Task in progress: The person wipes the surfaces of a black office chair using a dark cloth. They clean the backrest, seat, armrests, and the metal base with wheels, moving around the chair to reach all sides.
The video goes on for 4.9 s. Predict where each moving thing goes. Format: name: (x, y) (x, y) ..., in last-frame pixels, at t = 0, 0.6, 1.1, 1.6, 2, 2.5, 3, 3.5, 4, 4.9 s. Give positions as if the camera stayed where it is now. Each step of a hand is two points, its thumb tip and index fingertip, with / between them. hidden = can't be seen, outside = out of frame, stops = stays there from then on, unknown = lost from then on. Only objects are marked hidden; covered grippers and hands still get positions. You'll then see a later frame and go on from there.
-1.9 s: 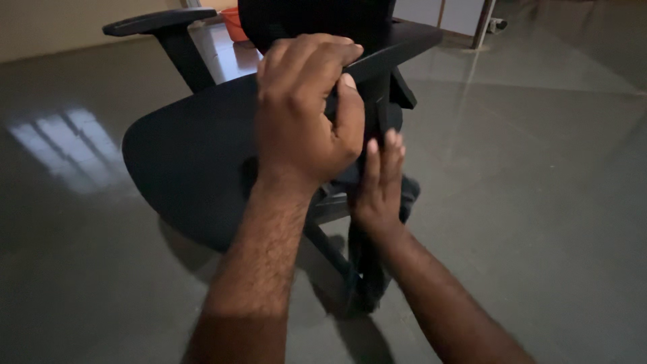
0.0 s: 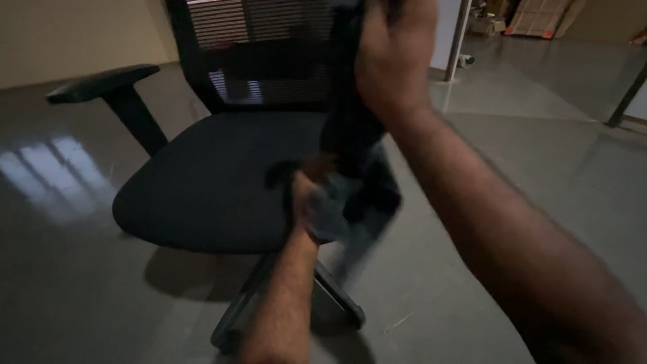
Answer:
black office chair: (258, 142) (258, 141) (248, 147) (269, 151) (266, 145) (275, 149) (271, 148) (270, 173) (264, 152) (262, 156)
dark cloth: hidden (310, 192) (295, 186) (362, 145) (296, 188) (325, 131) (329, 140) (221, 150) (343, 110) (325, 116)
left hand: (345, 175)/(336, 164) (261, 180)/(244, 162) (284, 193)/(271, 175) (257, 203)/(233, 175) (257, 187)/(237, 172) (261, 191)/(232, 165) (244, 188)/(219, 169) (207, 183)/(185, 154) (214, 184)/(183, 151) (160, 157)/(150, 139)

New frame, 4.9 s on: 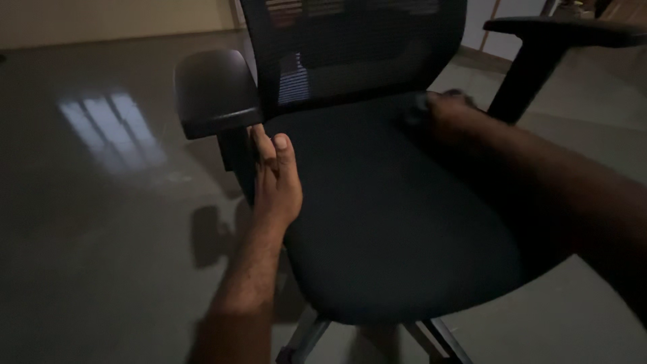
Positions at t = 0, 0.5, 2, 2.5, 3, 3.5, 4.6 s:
black office chair: (374, 152) (372, 141) (384, 142) (390, 144) (383, 149) (387, 151) (404, 160)
dark cloth: (423, 111) (428, 192) (443, 155) (413, 181) (567, 93) (281, 113) (443, 105)
left hand: (278, 141)/(252, 116) (273, 143)/(259, 121) (341, 180)/(337, 165) (368, 172)/(334, 128) (377, 167)/(341, 134) (403, 173)/(365, 130) (431, 206)/(415, 181)
right hand: (407, 125)/(410, 107) (476, 210)/(424, 185) (475, 188)/(457, 162) (446, 201)/(431, 169) (577, 90)/(588, 71) (292, 142)/(271, 78) (362, 148)/(314, 108)

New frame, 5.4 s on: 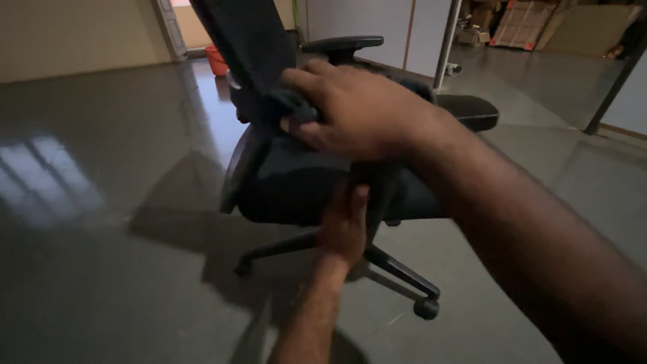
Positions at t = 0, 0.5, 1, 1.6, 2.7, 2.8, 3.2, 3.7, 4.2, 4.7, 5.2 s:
black office chair: (318, 167) (326, 161) (330, 155) (333, 156) (327, 148) (328, 147) (328, 152) (335, 147) (339, 140) stops
dark cloth: (298, 106) (493, 99) (396, 159) (391, 176) (352, 197) (357, 210) (354, 139) (366, 217) (347, 216) (347, 149) (360, 193)
left hand: (361, 196)/(363, 189) (339, 198)/(346, 221) (337, 202)/(345, 191) (318, 194)/(341, 184) (296, 188)/(323, 183) (297, 186)/(317, 179) (315, 190)/(325, 177) (360, 240)/(342, 211) (341, 230)/(339, 207) (314, 178)/(287, 163) (307, 180)/(292, 171)
right hand: (295, 123)/(288, 69) (507, 98)/(491, 89) (346, 184)/(352, 171) (363, 210)/(362, 193) (342, 215)/(355, 205) (339, 232)/(341, 231) (361, 160)/(356, 147) (389, 225)/(379, 205) (369, 249)/(361, 200) (348, 157)/(357, 123) (368, 191)/(353, 177)

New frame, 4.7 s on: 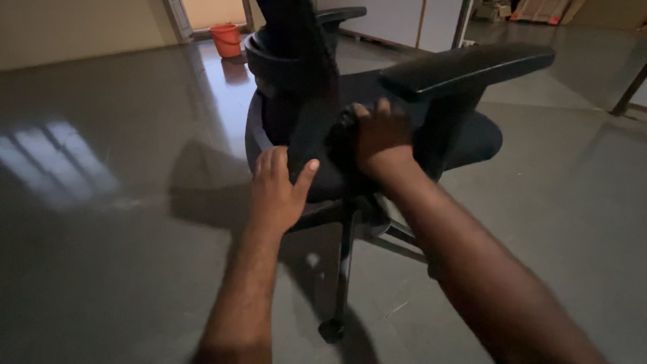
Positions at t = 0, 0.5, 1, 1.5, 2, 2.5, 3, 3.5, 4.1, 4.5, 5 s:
black office chair: (334, 116) (337, 118) (334, 115) (333, 112) (340, 105) (339, 110) (336, 112) (344, 110) (347, 117) (344, 123) (345, 128)
dark cloth: (349, 131) (360, 178) (354, 178) (473, 51) (528, 70) (478, 117) (416, 144) (417, 149) (384, 145) (411, 142) (427, 128)
left hand: (313, 162)/(286, 146) (306, 164)/(292, 154) (322, 162)/(303, 153) (344, 172)/(322, 162) (382, 176)/(358, 170) (424, 187)/(396, 163) (310, 178)/(297, 153) (314, 163)/(302, 158) (327, 165)/(318, 172) (321, 174)/(314, 172) (289, 163)/(245, 136)
right hand: (349, 140)/(359, 104) (368, 175)/(353, 161) (357, 197)/(345, 164) (466, 45)/(481, 26) (517, 26)/(541, 17) (492, 76)/(505, 68) (389, 156)/(407, 140) (340, 167)/(361, 152) (370, 154)/(383, 137) (400, 159)/(413, 126) (414, 137)/(436, 112)

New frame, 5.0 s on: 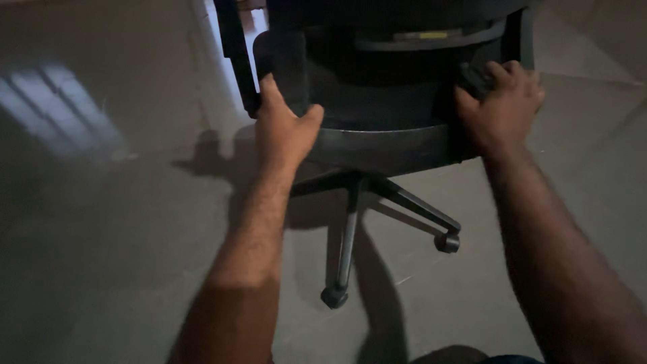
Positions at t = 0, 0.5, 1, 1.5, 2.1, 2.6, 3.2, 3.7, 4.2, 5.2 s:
black office chair: (384, 76) (377, 71) (389, 78) (387, 74) (388, 72) (392, 56) (396, 47) (399, 53) (382, 63) (387, 59)
dark cloth: (475, 86) (367, 117) (481, 94) (351, 116) (395, 129) (346, 33) (338, 43) (333, 26) (385, 58) (465, 106)
left hand: (316, 111)/(268, 74) (321, 112)/(278, 81) (301, 111)/(254, 73) (301, 89)/(294, 96) (283, 91)/(294, 89) (286, 108)/(302, 100) (281, 117)/(313, 101) (294, 115)/(319, 122) (291, 118)/(316, 115) (305, 118)/(326, 130)
right hand: (458, 94)/(489, 67) (378, 139)/(382, 97) (468, 108)/(486, 92) (349, 135)/(363, 108) (387, 142)/(400, 120) (306, 35)/(287, 9) (299, 67)/(299, 38) (323, 53)/(304, 21) unknown

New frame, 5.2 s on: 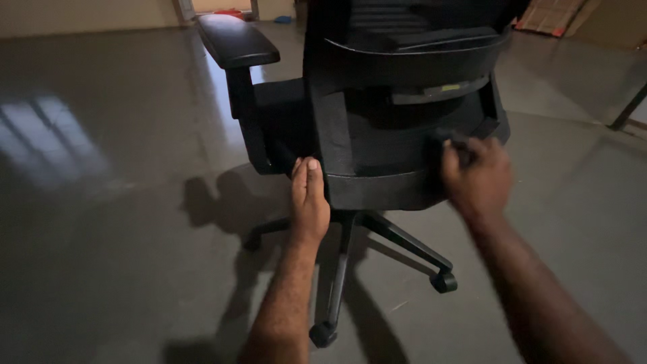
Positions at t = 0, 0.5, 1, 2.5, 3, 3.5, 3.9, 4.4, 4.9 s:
black office chair: (384, 111) (379, 115) (386, 115) (361, 105) (355, 104) (372, 101) (363, 103) (362, 100) (356, 104)
dark cloth: (455, 150) (313, 183) (500, 146) (408, 167) (447, 167) (469, 100) (402, 134) (445, 76) (451, 167)
left hand: (312, 164)/(330, 173) (274, 164)/(311, 168) (319, 172)/(319, 170) (264, 152)/(267, 138) (305, 78)/(278, 33) (351, 67)/(331, 42) (336, 52)/(337, 43) (320, 46)/(322, 48) (348, 45)/(344, 21)
right hand: (447, 150)/(462, 144) (316, 209)/(324, 172) (480, 137)/(508, 129) (416, 176)/(416, 148) (444, 166)/(450, 142) (469, 68)/(491, 32) (415, 93)/(411, 57) (444, 85)/(456, 52) (464, 107)/(467, 72)

